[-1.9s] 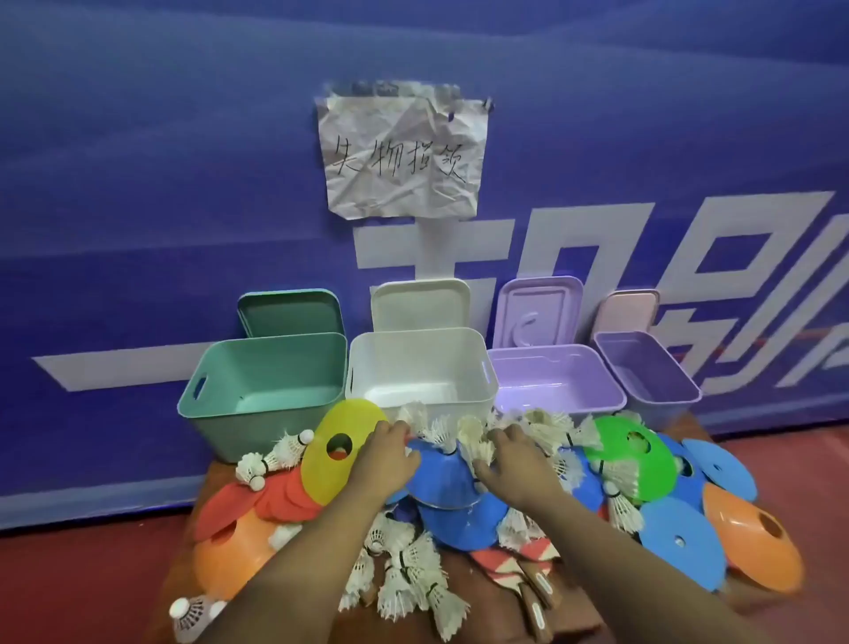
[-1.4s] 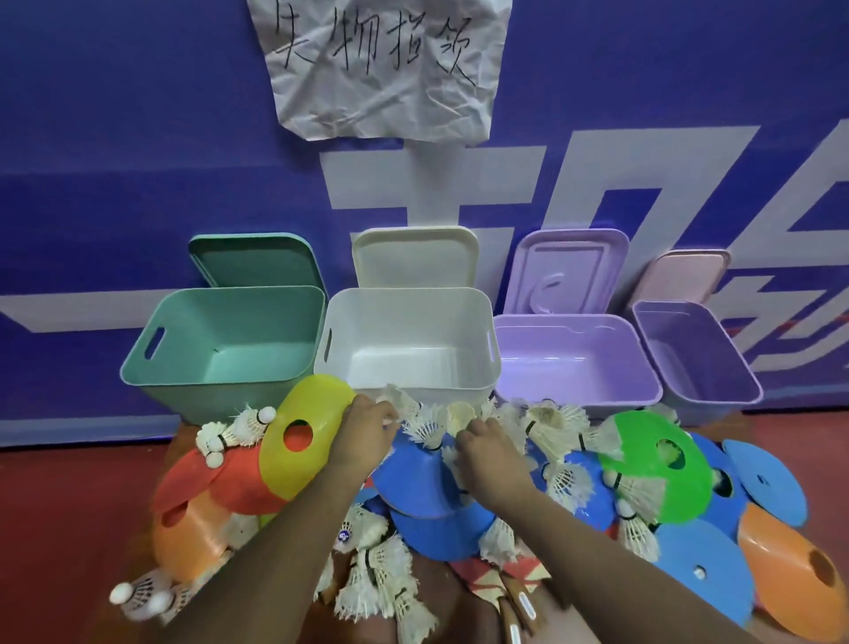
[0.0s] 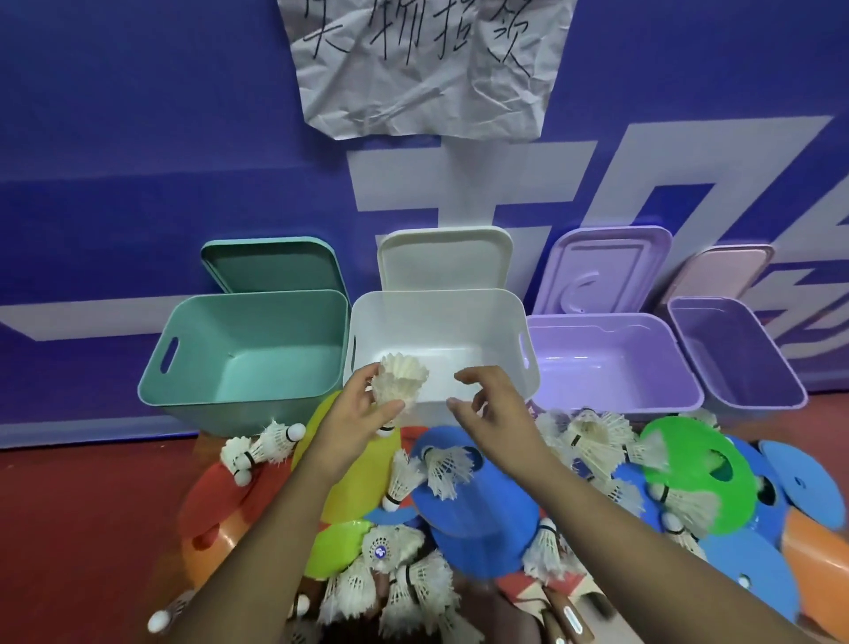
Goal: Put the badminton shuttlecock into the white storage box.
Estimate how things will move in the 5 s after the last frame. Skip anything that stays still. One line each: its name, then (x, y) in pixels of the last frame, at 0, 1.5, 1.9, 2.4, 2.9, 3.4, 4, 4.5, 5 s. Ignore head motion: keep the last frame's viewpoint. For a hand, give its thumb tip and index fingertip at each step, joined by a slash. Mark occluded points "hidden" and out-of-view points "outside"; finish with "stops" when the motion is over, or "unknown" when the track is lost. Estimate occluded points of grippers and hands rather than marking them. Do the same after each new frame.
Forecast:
white feather shuttlecock: (397, 384) (419, 374) (419, 386) stops
white feather shuttlecock: (403, 372) (430, 373) (445, 374) (462, 376) stops
white feather shuttlecock: (402, 478) (402, 478) (402, 478) (420, 465) (479, 442) (514, 442) (469, 442) (528, 445) (554, 436)
stack of white shuttlecocks: (594, 442) (594, 442) (594, 442) (594, 442) (594, 442) (594, 442) (594, 442) (594, 442) (609, 429)
left hand: (404, 405)/(391, 369) (414, 387)/(417, 358) (396, 409)/(400, 408) (406, 475)/(409, 468) (493, 458)/(486, 422) (531, 466)/(526, 416) (477, 464)/(470, 429) (542, 471)/(524, 413) (551, 396)/(560, 406)
right hand: (450, 398)/(452, 378) (442, 375)/(444, 380) (460, 392)/(459, 386) (517, 462)/(511, 452) (555, 467)/(555, 469) (554, 451)/(553, 455) (574, 487)/(561, 486) (569, 433)/(578, 449) (640, 438)/(652, 436)

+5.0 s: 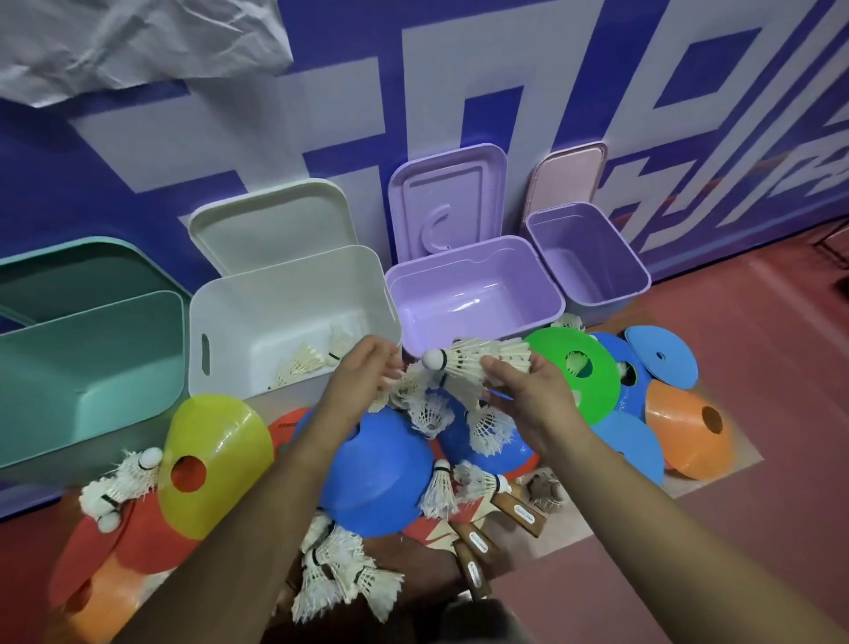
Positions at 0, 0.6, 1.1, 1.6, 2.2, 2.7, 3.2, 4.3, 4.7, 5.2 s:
white feather shuttlecock: (402, 385) (425, 415) (336, 391) (259, 358) (289, 359) (283, 366) (283, 366) hidden hidden hidden
stack of white shuttlecocks: (478, 359) (480, 346) (381, 337) (298, 313) (318, 339) (329, 351) (329, 351) hidden hidden hidden
nested white shuttlecocks: hidden hidden hidden hidden hidden (386, 383) (406, 383) (369, 414) (351, 425) (355, 427)
left hand: (391, 346)/(403, 354) (410, 407)/(414, 410) (322, 364)/(325, 363) (268, 352)/(257, 326) (288, 372)/(294, 347) (318, 391)/(322, 384) (362, 403)/(368, 392) (378, 439)/(364, 394) (359, 449)/(343, 415) (366, 451)/(348, 418)
right hand: (481, 364)/(496, 357) (485, 346)/(499, 342) (378, 334)/(393, 326) (288, 310)/(302, 301) (319, 349)/(332, 349) (389, 372)/(395, 362) (430, 433)/(420, 421) (379, 409)/(380, 409) (409, 414)/(421, 393) (415, 410)/(416, 386)

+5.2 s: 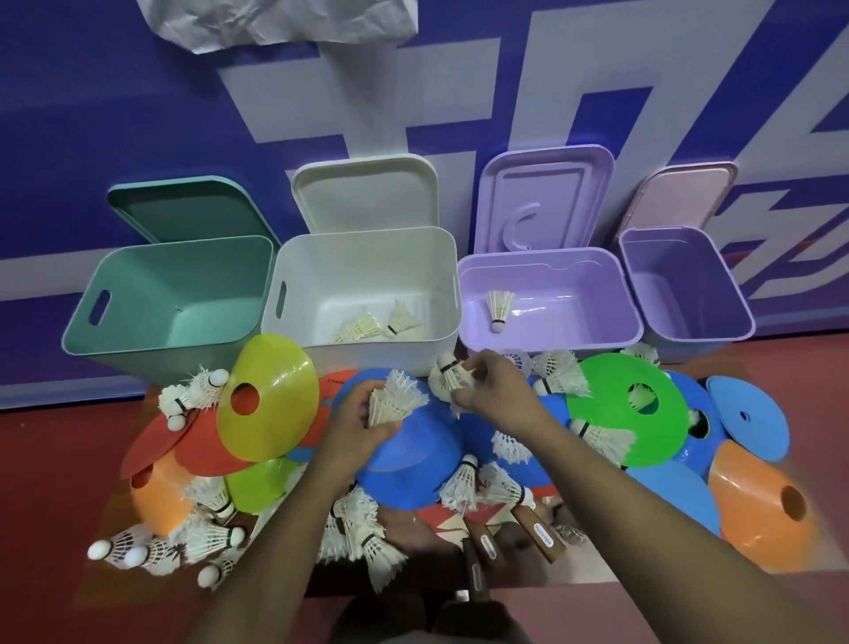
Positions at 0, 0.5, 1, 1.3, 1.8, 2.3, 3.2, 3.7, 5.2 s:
white shuttlecock with black band: (499, 309) (499, 309) (499, 309) (499, 309) (499, 309) (499, 309) (501, 292) (495, 305) (486, 371)
nested white shuttlecocks: (395, 400) (430, 396) (442, 393) (431, 382) (381, 320) (383, 331) (383, 331) (383, 331) hidden
cream feather shuttlecock: (451, 376) (451, 381) (453, 377) (438, 367) (383, 311) (385, 312) hidden hidden hidden
white feather shuttlecock: (512, 445) (512, 445) (516, 427) (511, 405) (400, 306) (396, 317) hidden hidden hidden
cream feather shuttlecock: hidden hidden hidden hidden (444, 378) (444, 378) (450, 373) (454, 368) (464, 392)
left hand: (400, 423)/(391, 388) (431, 425)/(434, 384) (432, 421)/(436, 385) (418, 404)/(419, 373) (358, 344)/(366, 299) (355, 314)/(355, 287) (440, 392)/(443, 390) (435, 374)/(439, 367) (482, 396)/(483, 366)
right hand: (457, 397)/(463, 375) (455, 389)/(470, 346) (521, 474)/(523, 470) (538, 406)/(537, 420) (417, 309)/(413, 311) (410, 294)/(416, 291) (504, 304)/(514, 283) (499, 308)/(499, 313) (567, 369)/(583, 356)

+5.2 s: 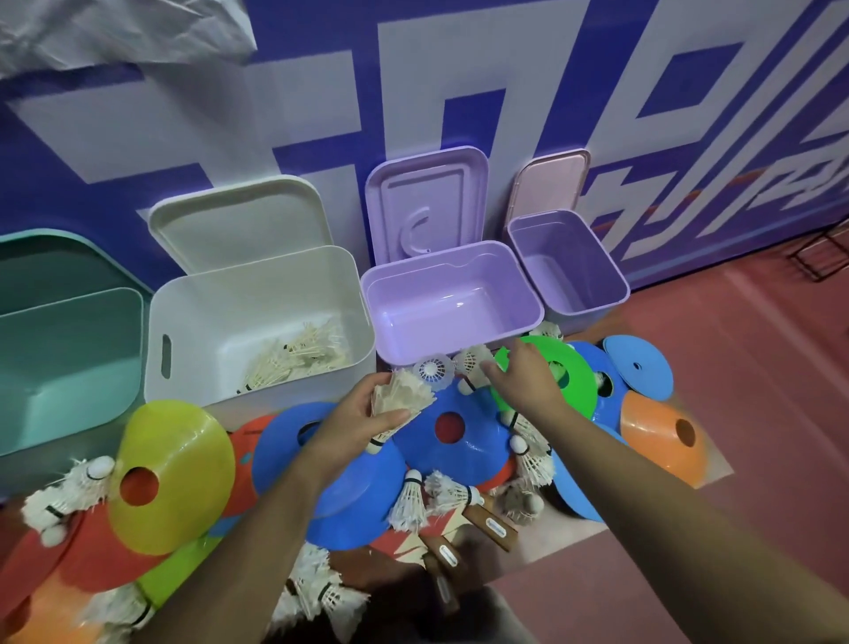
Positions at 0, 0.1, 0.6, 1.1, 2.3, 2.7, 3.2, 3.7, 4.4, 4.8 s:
white shuttlecock with black band: (406, 392) (404, 390) (409, 382) (436, 401) (401, 346) (276, 333) (298, 344) hidden hidden hidden
cream feather shuttlecock: (390, 414) (388, 412) (398, 389) (429, 419) (387, 353) (261, 337) (287, 350) hidden hidden hidden
white feather shuttlecock: (478, 370) (477, 370) (459, 343) (449, 393) (412, 340) (292, 331) (309, 343) hidden hidden hidden
white feather shuttlecock: (525, 428) (525, 428) (525, 428) hidden (448, 325) (311, 327) (318, 347) hidden hidden hidden
ragged white shuttlecock: (451, 494) (451, 494) (451, 494) (451, 494) (451, 494) (451, 494) (451, 494) (451, 494) (451, 494) (478, 508)
left hand: (409, 415)/(405, 382) (410, 413)/(400, 380) (419, 403)/(412, 369) (461, 413)/(451, 366) (421, 370)/(412, 325) (288, 355)/(271, 310) (297, 344)/(296, 321) (432, 496)/(432, 478) (440, 508)/(443, 503) (466, 509)/(466, 496)
right hand: (485, 365)/(497, 348) (479, 371)/(489, 359) (466, 340)/(490, 356) (469, 398)/(462, 389) (467, 333)/(468, 310) (332, 327)/(333, 319) (349, 342)/(352, 325) (504, 489)/(510, 476) (516, 493)/(524, 479) (514, 497)/(519, 470)

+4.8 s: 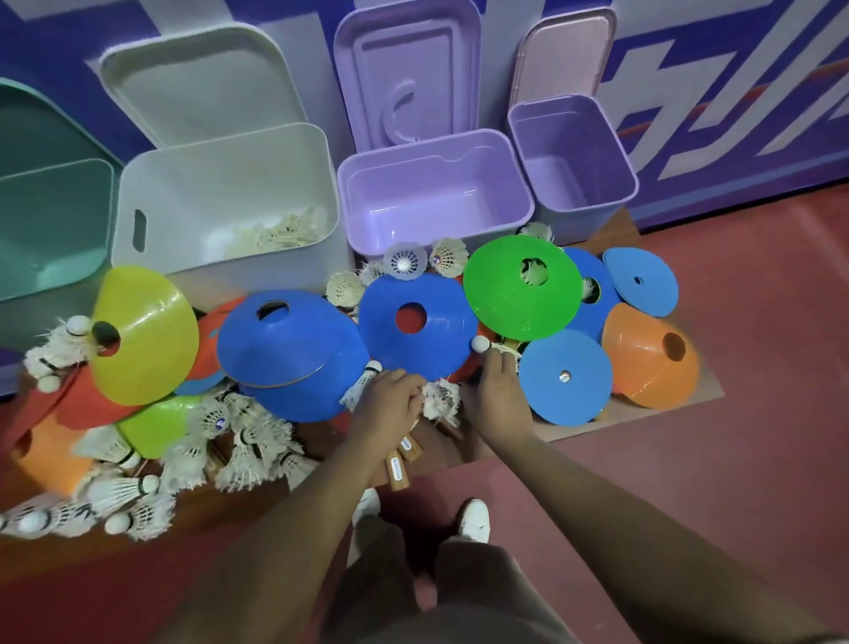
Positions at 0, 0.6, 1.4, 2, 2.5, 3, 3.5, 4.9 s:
ragged white shuttlecock: (439, 401) (399, 371) (249, 273) (234, 225) hidden hidden hidden hidden
white feather shuttlecock: (494, 351) (488, 340) (269, 262) (239, 217) hidden hidden hidden hidden
white feather shuttlecock: (359, 386) (359, 386) (359, 386) (359, 386) (359, 386) (373, 376) (342, 317) (301, 275)
cream feather shuttlecock: (448, 258) (448, 258) (448, 258) (448, 258) (448, 258) (446, 258) (446, 255) (309, 252)
white plastic shuttlecock: (405, 262) (405, 262) (405, 262) (405, 262) (405, 262) (405, 262) (405, 262) (393, 243)
left hand: (420, 396)/(423, 385) (377, 361)/(372, 368) (220, 253)/(221, 257) (202, 219)/(200, 182) (337, 354)/(331, 351) (380, 390)/(364, 367) (346, 307)/(330, 290) (298, 297)/(292, 271)
right hand: (472, 390)/(481, 365) (488, 351)/(495, 342) (248, 261)/(255, 252) (244, 199)/(253, 161) (388, 313)/(385, 298) (438, 278)/(448, 254) (452, 259)/(457, 266) (398, 249)/(400, 261)

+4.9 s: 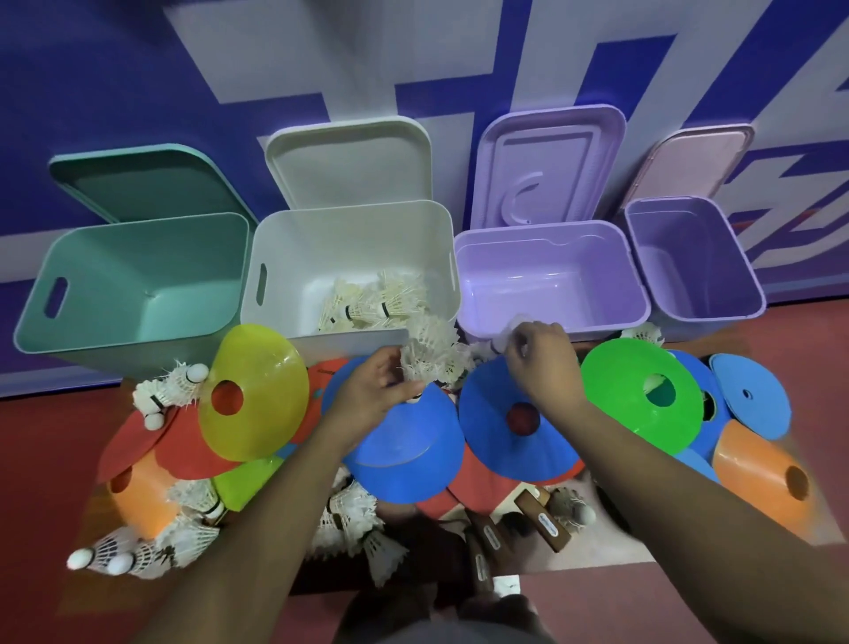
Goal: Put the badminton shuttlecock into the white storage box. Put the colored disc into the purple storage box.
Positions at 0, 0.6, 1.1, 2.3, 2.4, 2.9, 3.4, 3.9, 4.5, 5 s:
yellow disc cone: (252, 392) (252, 392) (252, 392) (252, 392) (252, 392) (252, 392) (252, 392) (252, 392) (253, 389) (235, 386)
white feather shuttlecock: (424, 361) (356, 296) (359, 314) hidden hidden hidden hidden hidden hidden hidden
cream feather shuttlecock: (432, 337) (377, 292) (377, 302) hidden hidden hidden hidden hidden hidden hidden
white plastic shuttlecock: (512, 335) (398, 286) (391, 296) hidden hidden hidden hidden hidden hidden hidden
cream feather shuttlecock: (445, 364) (445, 364) (445, 364) (436, 351) (435, 353) (412, 350) (350, 294) (323, 295) hidden hidden
white feather shuttlecock: (478, 353) (478, 353) (478, 353) (472, 353) (476, 336) (443, 319) (378, 291) (345, 298) hidden hidden
left hand: (422, 386)/(419, 358) (364, 318)/(360, 283) (400, 372)/(408, 369) (423, 368)/(418, 358) (420, 366)/(416, 364) (429, 358)/(414, 328) (363, 303)/(353, 275) (230, 376)/(234, 372) (233, 394)/(226, 384) (243, 389)/(213, 382)
right hand: (521, 345)/(522, 358) (406, 291)/(408, 291) (493, 361)/(495, 362) (486, 358)/(481, 342) (484, 347)/(485, 326) (454, 311)/(462, 306) (392, 287)/(400, 295) (306, 373)/(321, 363) (290, 375)/(312, 364) (287, 425)/(270, 413)

